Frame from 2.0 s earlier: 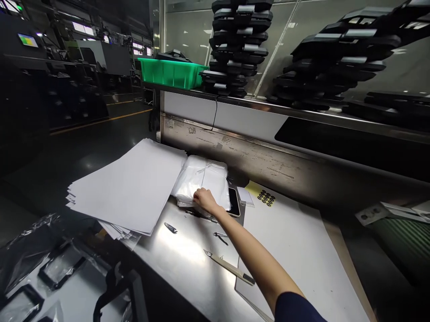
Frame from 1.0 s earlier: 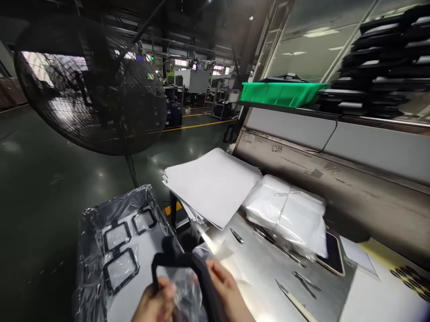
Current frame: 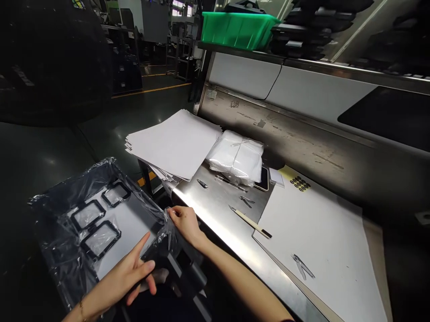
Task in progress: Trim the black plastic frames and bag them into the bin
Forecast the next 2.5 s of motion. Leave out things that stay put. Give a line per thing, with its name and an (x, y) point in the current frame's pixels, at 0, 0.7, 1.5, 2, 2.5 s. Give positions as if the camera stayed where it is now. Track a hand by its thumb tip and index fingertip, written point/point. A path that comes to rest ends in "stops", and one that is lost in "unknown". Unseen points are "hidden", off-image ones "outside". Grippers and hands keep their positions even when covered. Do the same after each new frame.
black plastic frame: (176, 273) (158, 267) (146, 302) (145, 265) (145, 236)
clear plastic bag: (163, 241) (165, 255) (170, 264) (165, 268) (144, 247)
left hand: (157, 254)/(150, 232) (153, 249)/(158, 248) (142, 260)/(138, 281) (130, 266)/(148, 284) (134, 258)/(135, 251)
right hand: (164, 212)/(165, 221) (171, 261)/(165, 263) (185, 310)/(182, 304) (185, 262)/(174, 272) (158, 268)/(153, 277)

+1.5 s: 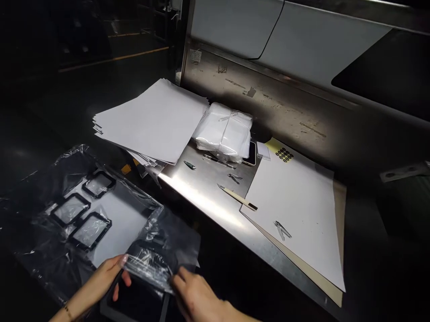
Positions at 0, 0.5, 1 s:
black plastic frame: (138, 292) (133, 259) (129, 230)
clear plastic bag: (160, 252) (150, 265) (130, 242)
left hand: (128, 255)/(128, 273) (111, 269)/(137, 277) (122, 251)/(121, 246)
right hand: (177, 292)/(174, 288) (168, 264)/(156, 275) (144, 265)/(140, 273)

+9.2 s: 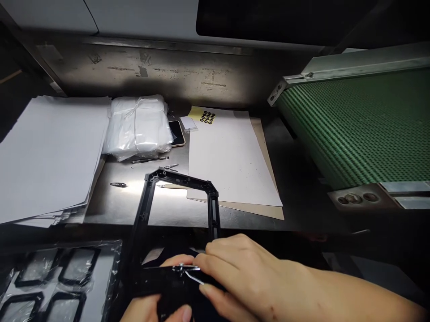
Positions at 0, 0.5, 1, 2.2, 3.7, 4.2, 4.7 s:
black plastic frame: hidden (173, 219) hidden (186, 261) (190, 265) (189, 266) (194, 269)
silver nail clipper: (189, 270) (220, 205) (222, 221) (209, 253) hidden hidden (184, 284)
right hand: (207, 293)/(183, 276) (228, 209)/(217, 200) (228, 235)/(218, 225) (219, 262)/(209, 245) unknown

